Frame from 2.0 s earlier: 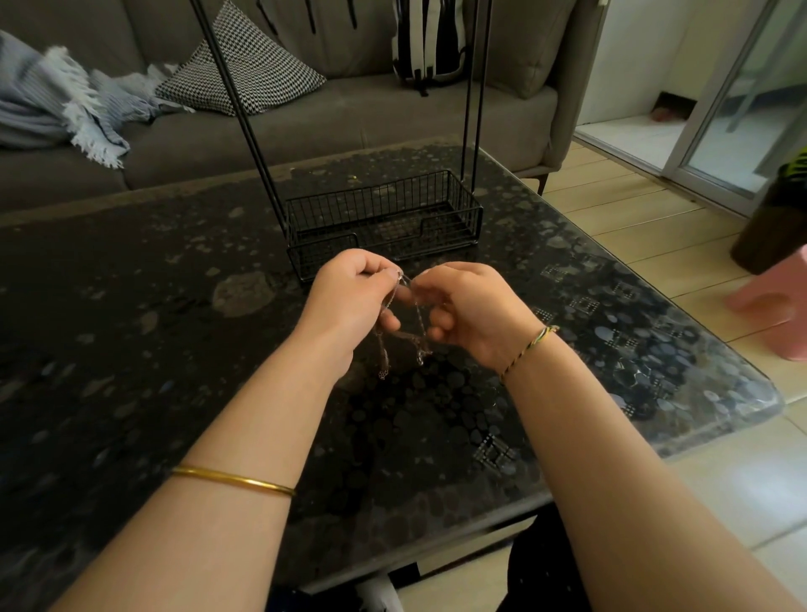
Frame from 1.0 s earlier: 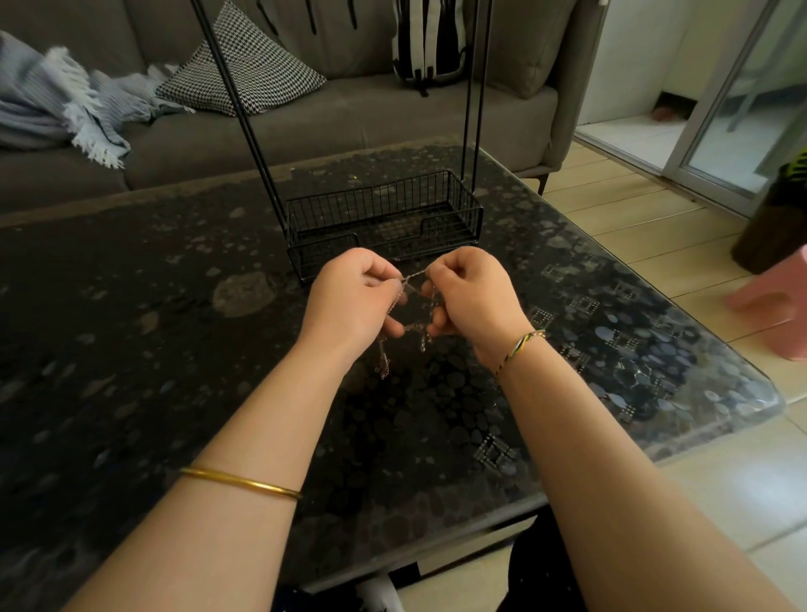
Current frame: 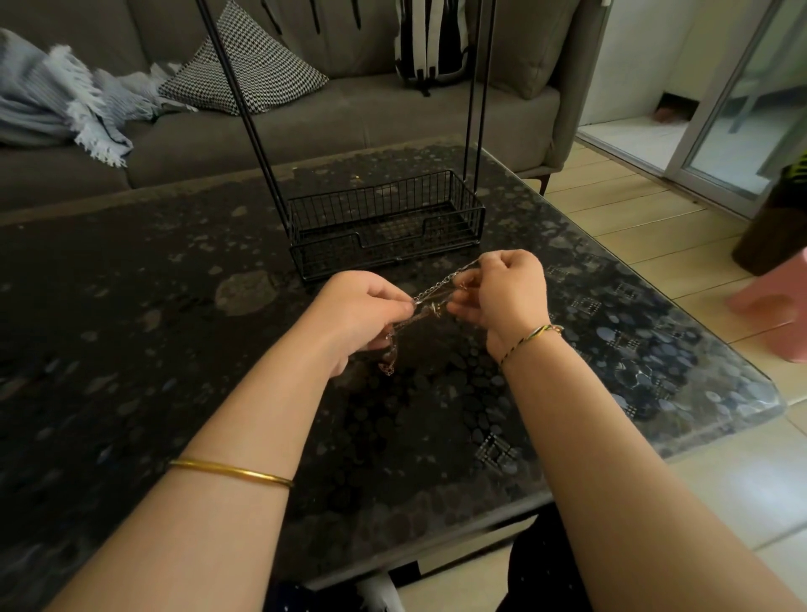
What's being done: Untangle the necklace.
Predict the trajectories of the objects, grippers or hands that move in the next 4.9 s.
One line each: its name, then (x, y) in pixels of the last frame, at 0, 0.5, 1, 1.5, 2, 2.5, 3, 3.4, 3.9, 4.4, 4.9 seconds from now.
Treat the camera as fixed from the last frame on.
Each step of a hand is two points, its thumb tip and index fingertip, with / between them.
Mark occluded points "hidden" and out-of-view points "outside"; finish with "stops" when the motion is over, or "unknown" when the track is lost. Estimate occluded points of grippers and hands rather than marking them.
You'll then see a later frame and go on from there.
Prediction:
thin metal chain necklace with pendant: (417, 309) (413, 318) (401, 315) (404, 326) (397, 321) (417, 323) (406, 321) (410, 318) (413, 321) (427, 329) (424, 321)
left hand: (410, 306)/(417, 303) (373, 288)/(383, 282) (365, 273)/(377, 269) (361, 288)/(378, 289) (377, 271)/(391, 260) (414, 297)/(423, 296) (387, 275)/(400, 278) (393, 275)/(405, 283) (402, 288)/(413, 293) (415, 290)/(422, 292) (404, 244)/(425, 275)
right hand: (492, 253)/(478, 259) (461, 273)/(463, 271) (441, 258)/(434, 275) (488, 250)/(470, 260) (407, 298)/(406, 304) (434, 265)/(429, 269) (410, 290)/(405, 301) (416, 274)/(413, 283) (423, 261)/(418, 275) (429, 269)/(434, 277) (441, 276)/(442, 278)

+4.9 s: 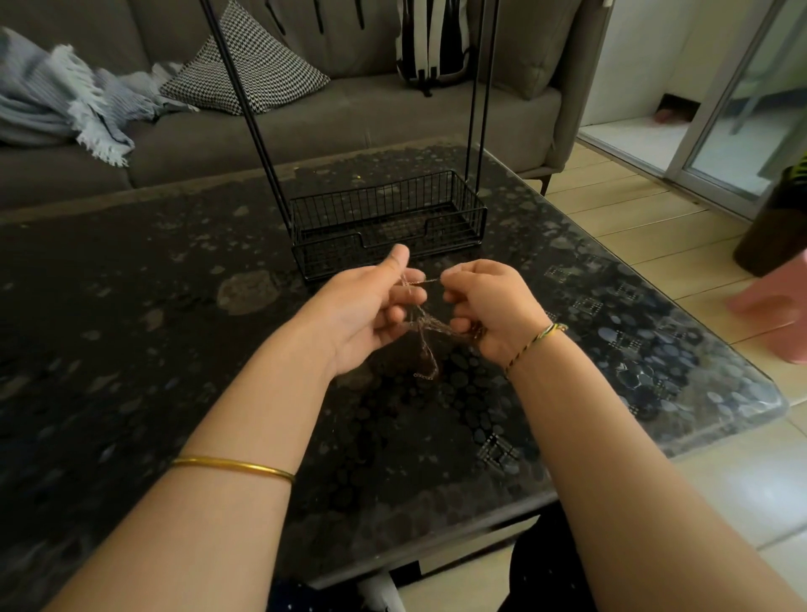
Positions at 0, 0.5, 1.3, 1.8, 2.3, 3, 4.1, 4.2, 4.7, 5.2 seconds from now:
thin metal chain necklace with pendant: (426, 321) (419, 317) (411, 323) (401, 315) (418, 320) (413, 313) (405, 327) stops
left hand: (407, 244)/(427, 275) (388, 245)/(422, 285) (385, 239)/(412, 281) (412, 249)/(414, 287) (378, 282)/(393, 287) (349, 254)/(366, 258) (387, 296)/(416, 298) (415, 289)/(421, 302) (405, 301)/(410, 312) (423, 303)/(415, 307)
right hand: (443, 276)/(444, 278) (451, 297)/(423, 294) (407, 303)/(399, 310) (453, 262)/(443, 268) (487, 257)/(482, 255) (482, 272)/(473, 264) (426, 283)/(425, 285) (424, 283)/(424, 285) (424, 277)/(424, 278) (424, 270)/(419, 270)

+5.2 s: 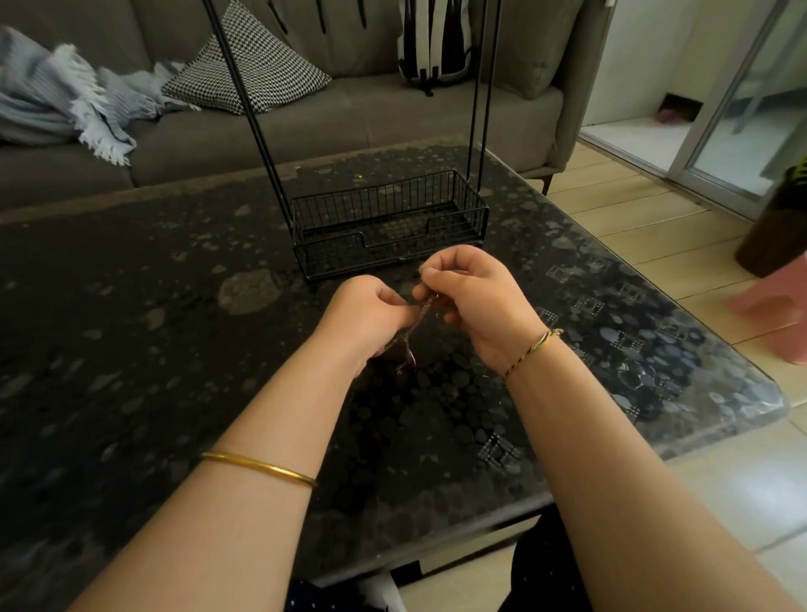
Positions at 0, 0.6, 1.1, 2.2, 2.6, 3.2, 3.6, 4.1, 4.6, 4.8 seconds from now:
thin metal chain necklace with pendant: (411, 328) (414, 312) (421, 300) (414, 319) (421, 312) (421, 295) (422, 322) (410, 317) (417, 307) (415, 293)
left hand: (425, 303)/(417, 306) (383, 289)/(382, 279) (368, 270)/(374, 254) (378, 277)/(406, 262) (379, 284)/(398, 269) (388, 291)/(383, 301) (334, 278)/(343, 279) (331, 250)/(351, 264) (354, 259)/(370, 270) (358, 281)/(367, 284)
right hand: (426, 270)/(420, 269) (445, 273)/(441, 275) (476, 268)/(474, 265) (426, 246)/(412, 265) (471, 219)/(464, 230) (499, 213)/(493, 186) (468, 275)/(453, 264) (429, 325)/(441, 333) (395, 367)/(427, 262) (392, 358)/(422, 242)

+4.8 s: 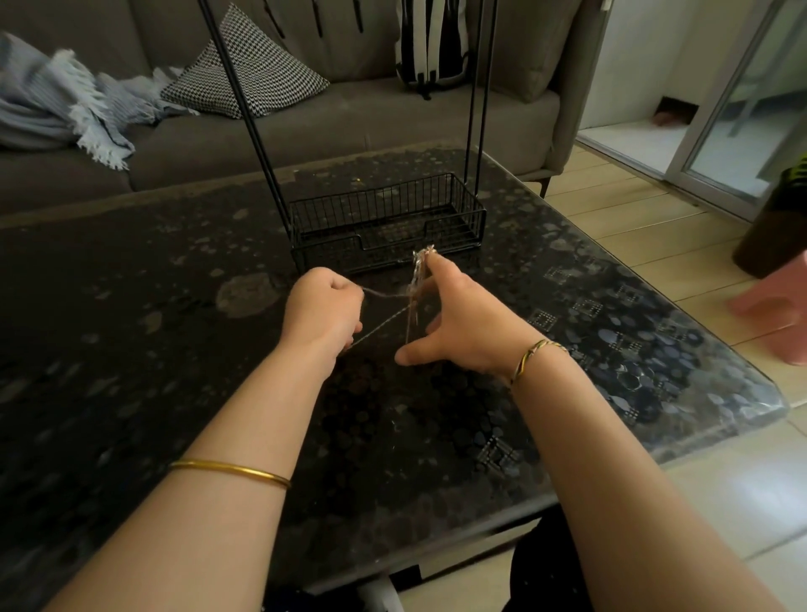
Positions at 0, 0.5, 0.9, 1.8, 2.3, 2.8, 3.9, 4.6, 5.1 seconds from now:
thin metal chain necklace with pendant: (412, 295) (413, 293) (409, 286) (413, 302) (410, 306) (426, 297) (417, 320) (424, 314) (418, 295)
left hand: (356, 283)/(365, 287) (375, 303)/(408, 293) (403, 275)/(409, 272) (409, 276)/(414, 273) (402, 263)/(410, 262) (417, 287)/(430, 279) (406, 263)/(415, 265) (385, 258)/(394, 258) (356, 238)/(364, 233)
right hand: (389, 361)/(420, 244) (387, 357)/(411, 228) (396, 346)/(402, 226) (438, 265)/(436, 267) (417, 280)/(423, 254) (452, 265)/(459, 245) (420, 274)/(411, 270) (443, 267)/(440, 270) (449, 266)/(443, 270)

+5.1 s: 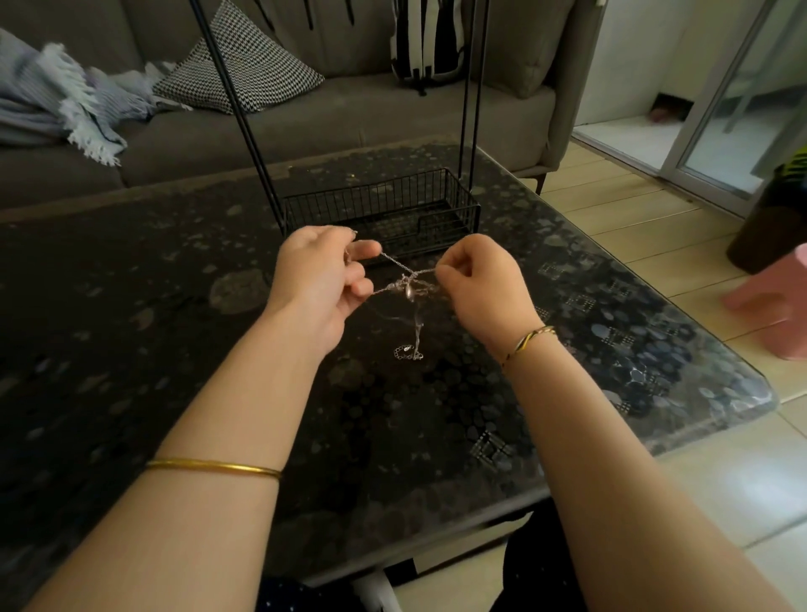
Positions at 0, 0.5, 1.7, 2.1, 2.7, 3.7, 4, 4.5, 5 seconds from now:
thin metal chain necklace with pendant: (411, 290) (435, 300) (406, 303) (427, 301) (400, 297) (418, 294) stops
left hand: (348, 233)/(357, 228) (427, 290)/(429, 285) (397, 264)/(400, 273) (429, 294)/(423, 295) (392, 274)/(396, 268) (424, 305)/(424, 296) (423, 311)/(424, 299) (417, 328)/(417, 303) (392, 286)/(390, 270)
right hand: (442, 261)/(437, 265) (446, 246)/(445, 252) (434, 276)/(419, 276) (443, 257)/(445, 251) (420, 268)/(421, 257) (443, 251)/(438, 239) (451, 254)/(445, 245) (452, 257)/(443, 245) (447, 262)/(440, 249)

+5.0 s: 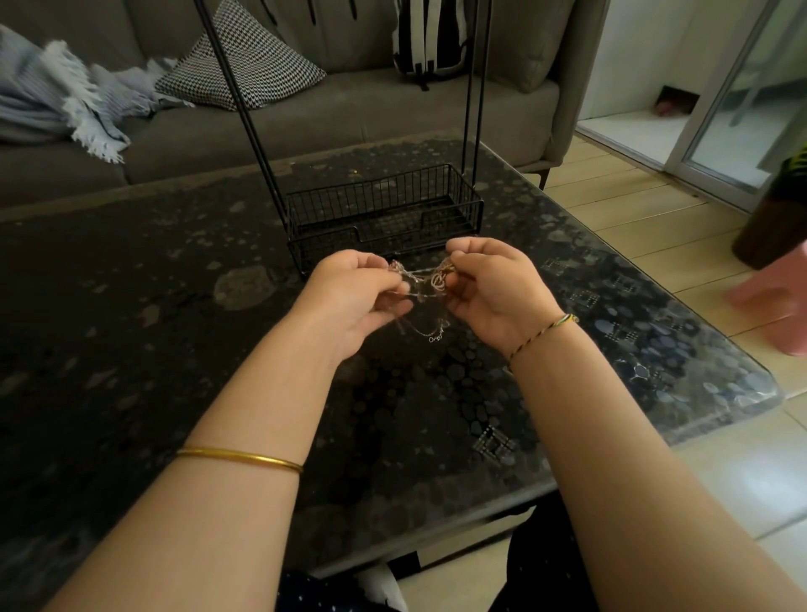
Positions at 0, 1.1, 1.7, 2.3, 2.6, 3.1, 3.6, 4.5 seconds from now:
thin metal chain necklace with pendant: (424, 285) (399, 289) (393, 285) (396, 294) (406, 295) (440, 323) (444, 337) (416, 304)
left hand: (395, 281)/(394, 266) (378, 265)/(394, 284) (379, 267)/(385, 284) (375, 268)/(393, 299) (375, 281)/(389, 293) (434, 304)/(443, 295) (426, 283)/(427, 282) (316, 220)/(322, 217)
right hand: (450, 258)/(444, 245) (438, 285)/(414, 288) (388, 304)/(407, 320) (436, 255)/(435, 260) (426, 264)/(421, 275) (419, 244)/(420, 260) (434, 240)/(432, 252) (427, 280)/(426, 282)

